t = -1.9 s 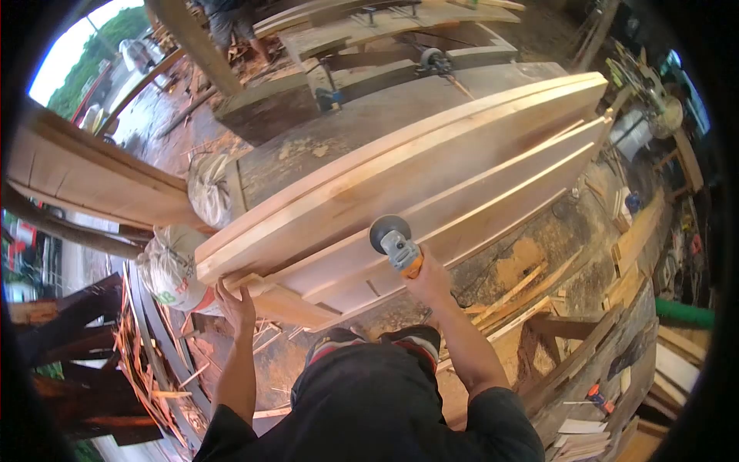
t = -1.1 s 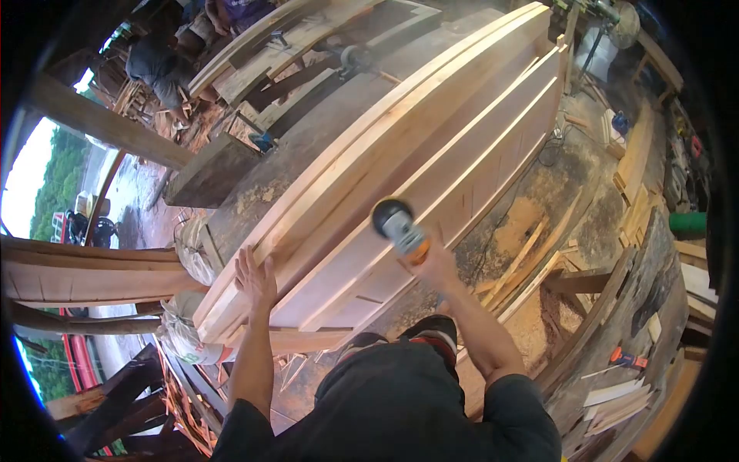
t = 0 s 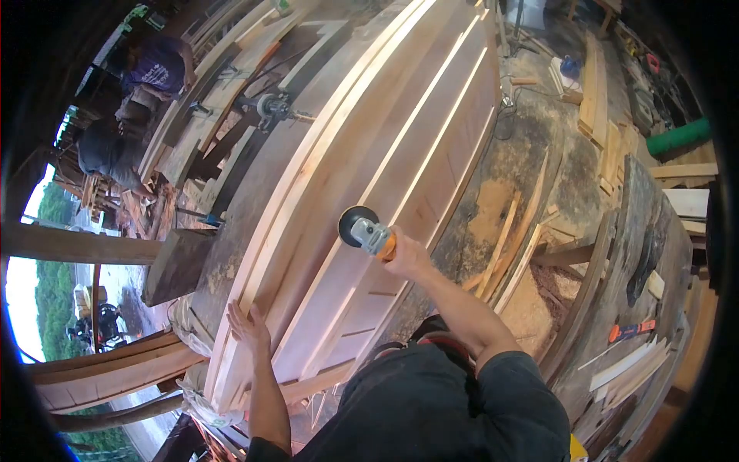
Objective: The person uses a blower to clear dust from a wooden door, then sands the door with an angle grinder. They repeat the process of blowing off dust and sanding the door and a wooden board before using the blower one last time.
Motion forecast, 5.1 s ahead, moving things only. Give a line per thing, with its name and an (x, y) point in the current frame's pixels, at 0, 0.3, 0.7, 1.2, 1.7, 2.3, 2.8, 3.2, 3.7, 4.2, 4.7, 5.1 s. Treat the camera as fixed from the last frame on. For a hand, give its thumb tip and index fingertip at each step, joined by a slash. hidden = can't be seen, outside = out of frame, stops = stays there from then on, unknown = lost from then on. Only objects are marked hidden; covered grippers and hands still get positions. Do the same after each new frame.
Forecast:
orange angle grinder with sanding disc: (373, 237) (398, 198) (424, 153) (450, 104) (471, 64) (487, 37) (496, 21) (500, 16) (487, 30) (508, 60) (571, 71) (597, 59)
left hand: (254, 307)/(233, 302) (254, 303)/(233, 298) (254, 300)/(233, 297) (256, 272)/(240, 270) (349, 136)/(324, 123) (416, 57)/(390, 38) (418, 58)/(392, 36) (417, 57)/(392, 36) (407, 45)/(387, 41) (501, 70)/(498, 57) (570, 61)/(566, 57) (593, 57)/(585, 55)
right hand: (386, 258)/(392, 230) (408, 221)/(417, 194) (430, 176)/(441, 151) (456, 122)/(464, 106) (475, 76)/(483, 68) (492, 46)/(496, 40) (499, 26)/(502, 24) (503, 21)/(505, 19) (495, 37)/(494, 34) (503, 60)/(506, 63) (568, 67)/(566, 70) (593, 61)/(589, 65)

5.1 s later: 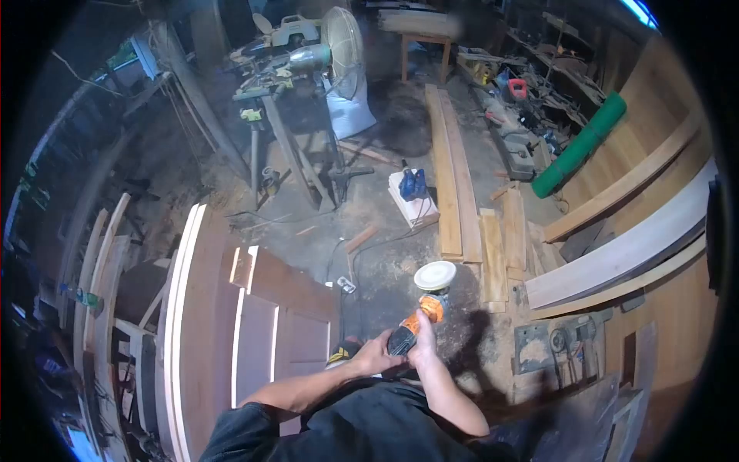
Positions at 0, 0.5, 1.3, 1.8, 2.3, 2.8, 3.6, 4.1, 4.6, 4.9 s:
orange angle grinder with sanding disc: (423, 312) (412, 184) (370, 172) (396, 169) (411, 164) (392, 182) (352, 217) (345, 215) stops
blue electric blower: (412, 185) (412, 185) (412, 185) (430, 188) (469, 197) (445, 203) (442, 194) (412, 213) (379, 235) (351, 225)
black blower nozzle: hidden (405, 166) (405, 166) (419, 169) (437, 188) (418, 209) (432, 224) (398, 244) (358, 272) (311, 264)
left hand: (404, 359)/(396, 334) (406, 249)/(401, 243) (376, 207)/(372, 210) (399, 196)/(392, 198) (412, 192)/(405, 191) (402, 213)/(394, 219) (367, 234)/(360, 238) (367, 240)/(359, 244) (353, 298)/(354, 305) (380, 321)/(384, 327)
right hand: (418, 310)/(413, 314) (407, 230)/(409, 233) (425, 173)/(429, 175) (435, 179)/(437, 180) (469, 192)/(472, 192) (445, 204)/(445, 198) (450, 196)/(444, 193) (417, 213)/(413, 208) (377, 231)/(375, 224) (347, 212)/(345, 208)

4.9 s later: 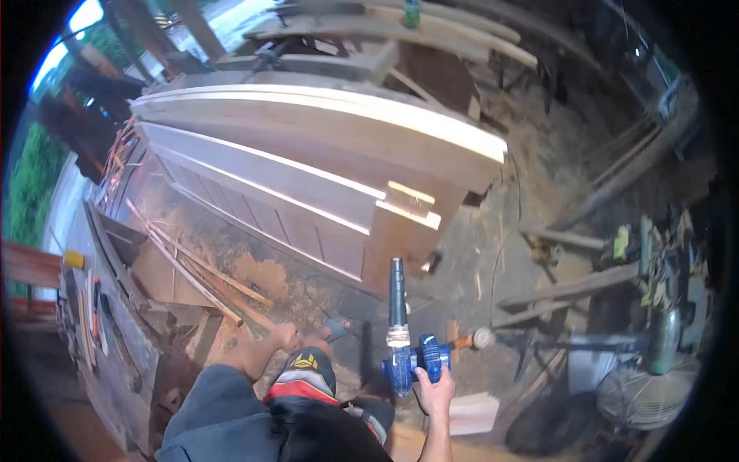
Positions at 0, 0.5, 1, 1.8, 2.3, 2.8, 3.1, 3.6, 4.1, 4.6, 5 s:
blue electric blower: (413, 363) (351, 340) (212, 220) (165, 148) (148, 135) (131, 130) (131, 134) (144, 157) (160, 183) (183, 181) (155, 138)
black blower nozzle: (397, 292) (335, 274) (210, 165) (200, 141) (169, 141) (144, 137) (140, 141) (162, 167) (183, 187) (177, 216) (157, 193)
left hand: (304, 339)/(299, 338) (271, 339)/(272, 339) (186, 300)/(190, 302) (198, 155)/(206, 138) (171, 133)/(174, 127) (145, 128)/(144, 121) (151, 144)/(152, 145) (151, 183)/(153, 187) (144, 185)/(144, 189) (140, 185)/(141, 192) (135, 180)/(137, 185)
right hand: (421, 369)/(432, 365) (363, 318)/(378, 321) (219, 199)/(228, 204) (174, 139)/(186, 125) (154, 132)/(164, 122) (137, 127)/(143, 119) (136, 133)/(142, 126) (152, 153)/(160, 149) (172, 180)/(182, 177) (185, 196)/(190, 192) (154, 146)/(159, 139)

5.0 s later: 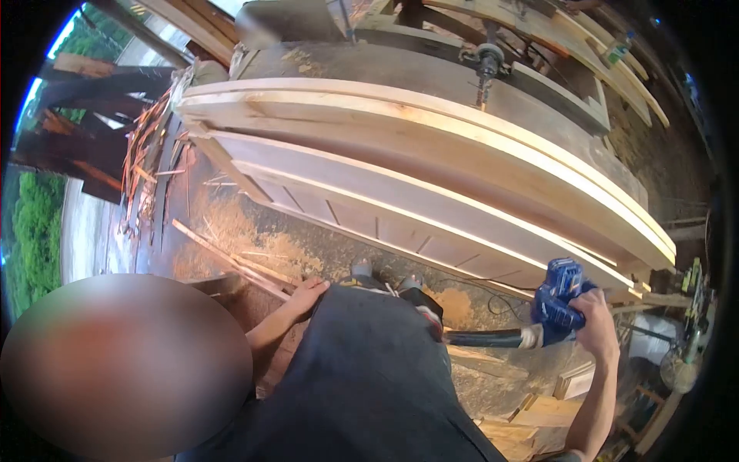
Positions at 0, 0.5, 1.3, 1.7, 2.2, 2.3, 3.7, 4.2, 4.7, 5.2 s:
blue electric blower: (561, 303) (563, 327) (488, 343) (482, 322) (499, 346) (499, 345) (474, 321) (494, 345) (537, 364) (540, 369)
black blower nozzle: (483, 338) (478, 349) (415, 353) (431, 321) (444, 335) (443, 341) (429, 318) (444, 314) (483, 366) (433, 304)
left hand: (329, 290)/(332, 294) (422, 318)/(431, 309) (432, 371)/(454, 376) (398, 289)/(403, 278) (402, 279)/(398, 272) (426, 263)/(423, 260) (370, 305)/(364, 306) (526, 313)/(519, 314) (554, 360)/(547, 357) (549, 360)/(544, 359)
right hand: (578, 326)/(575, 309) (572, 359)/(580, 337) (454, 340)/(450, 334) (457, 328)/(452, 327) (495, 367)/(502, 371) (491, 364)/(490, 365) (452, 331)/(449, 332) (496, 360)/(494, 358) (509, 388)/(513, 387) (471, 382)/(466, 382)

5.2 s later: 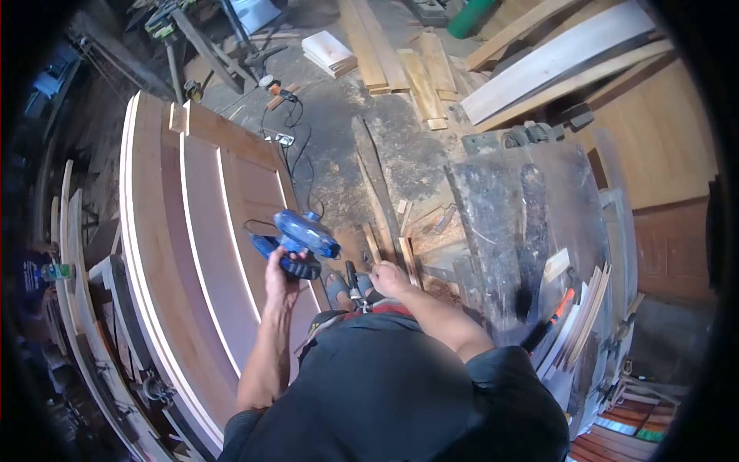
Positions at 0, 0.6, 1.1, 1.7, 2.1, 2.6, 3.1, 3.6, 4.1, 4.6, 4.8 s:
blue electric blower: (297, 244) (303, 284) (317, 271) (273, 228) (226, 218) (174, 221) (157, 332) (160, 338) (130, 196) (132, 113) (136, 107)
black blower nozzle: (351, 275) (351, 275) (352, 262) (353, 195) (307, 165) (223, 137) (172, 241) (164, 258) (166, 125) (184, 66) (178, 70)
left hand: (281, 247)/(286, 252) (300, 293)/(299, 295) (311, 278)/(314, 282) (246, 238)/(256, 240) (204, 226)/(220, 223) (165, 237)/(176, 231) (157, 352)/(166, 346) (153, 353)/(161, 348) (118, 202)/(125, 201) (124, 112)/(129, 115) (130, 103)/(133, 106)
right hand: (371, 275)/(375, 274) (365, 267)/(369, 268) (344, 261)/(353, 261) (347, 199)/(349, 184) (309, 167)/(311, 152) (244, 109)/(233, 128) (173, 228)/(172, 245) (178, 250)/(159, 261) (165, 131)/(157, 150) (177, 72)/(167, 89) (182, 72)/(170, 79)

